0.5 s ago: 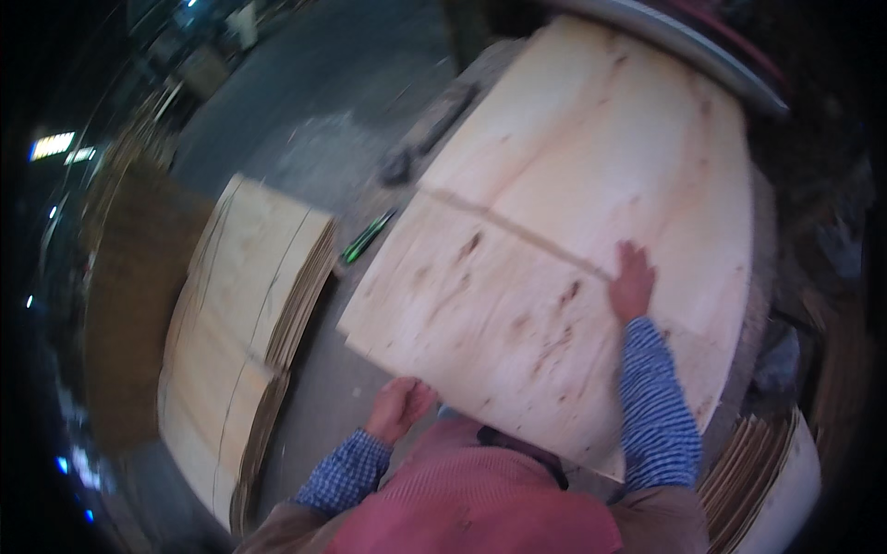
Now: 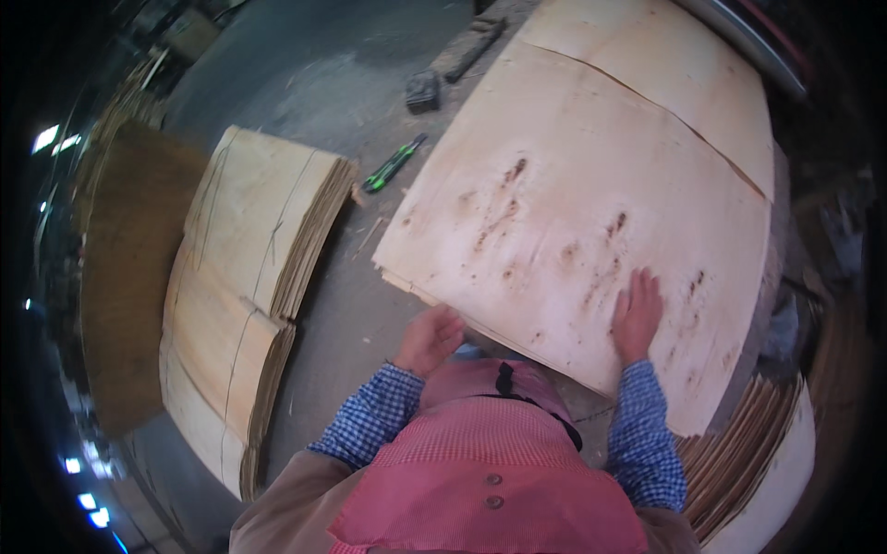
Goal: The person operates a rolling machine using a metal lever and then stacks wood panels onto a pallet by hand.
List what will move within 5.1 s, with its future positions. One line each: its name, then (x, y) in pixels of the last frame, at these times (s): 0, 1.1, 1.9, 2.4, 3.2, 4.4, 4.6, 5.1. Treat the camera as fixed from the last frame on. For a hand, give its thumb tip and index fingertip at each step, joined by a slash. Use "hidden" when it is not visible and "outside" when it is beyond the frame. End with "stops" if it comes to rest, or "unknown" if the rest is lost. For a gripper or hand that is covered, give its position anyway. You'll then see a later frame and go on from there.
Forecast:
veneer sheet with dark knots: (596, 187) (655, 140) (658, 92) (682, 43) (682, 43) hidden hidden hidden
veneer sheet with long narrow knots: hidden hidden (565, 241) (638, 164) (658, 162) (674, 118) stops
veneer sheet with wavy grain: hidden hidden hidden hidden hidden (591, 214) (598, 197) (635, 178)
left hand: (441, 305)/(449, 311) (433, 289)/(451, 285) (437, 313)/(443, 314) (475, 304)/(484, 288) (444, 313)/(460, 305) (444, 324)/(450, 324) (444, 321)/(452, 324) (475, 308)/(486, 302)
right hand: (624, 294)/(638, 272) (585, 403)/(608, 368) (646, 209)/(660, 192) (584, 393)/(609, 365) (601, 418)/(618, 386) (612, 330)/(627, 308) (587, 380)/(605, 357) (570, 384)/(596, 360)

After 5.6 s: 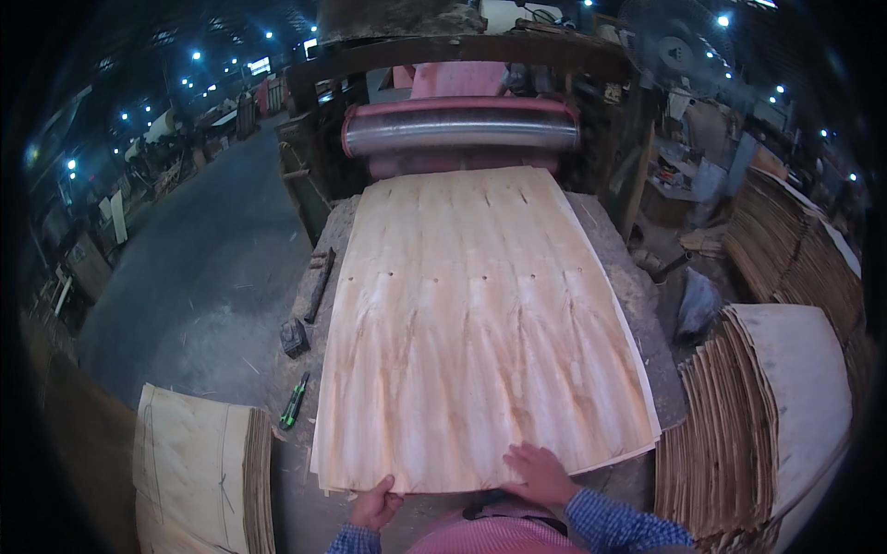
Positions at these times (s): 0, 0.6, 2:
left hand: (387, 479)/(395, 478) (371, 488)/(387, 493) (375, 473)/(394, 461)
right hand: (511, 482)/(514, 455) (617, 362)/(631, 359) (623, 367)/(639, 357)

